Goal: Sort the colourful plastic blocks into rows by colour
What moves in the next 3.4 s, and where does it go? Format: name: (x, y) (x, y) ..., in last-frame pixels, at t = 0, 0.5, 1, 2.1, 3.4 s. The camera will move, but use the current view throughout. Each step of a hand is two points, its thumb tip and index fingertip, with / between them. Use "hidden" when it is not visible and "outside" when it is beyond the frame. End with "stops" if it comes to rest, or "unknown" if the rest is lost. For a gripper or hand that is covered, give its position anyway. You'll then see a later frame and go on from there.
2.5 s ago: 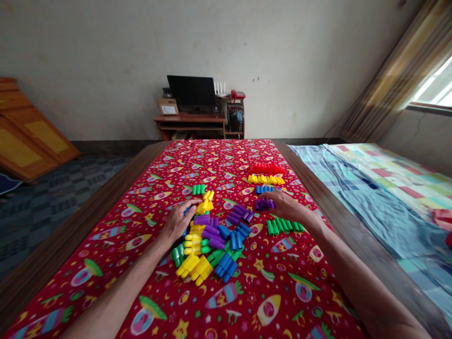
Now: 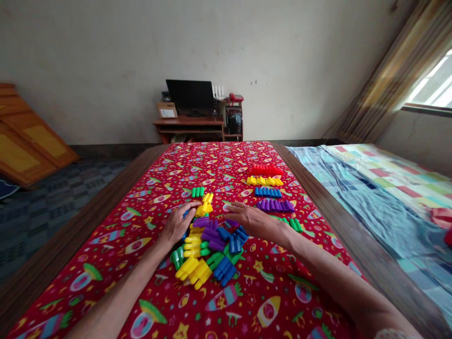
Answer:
right hand: (238, 220)/(223, 221) (244, 209)/(232, 205) (281, 205)/(270, 194) unknown

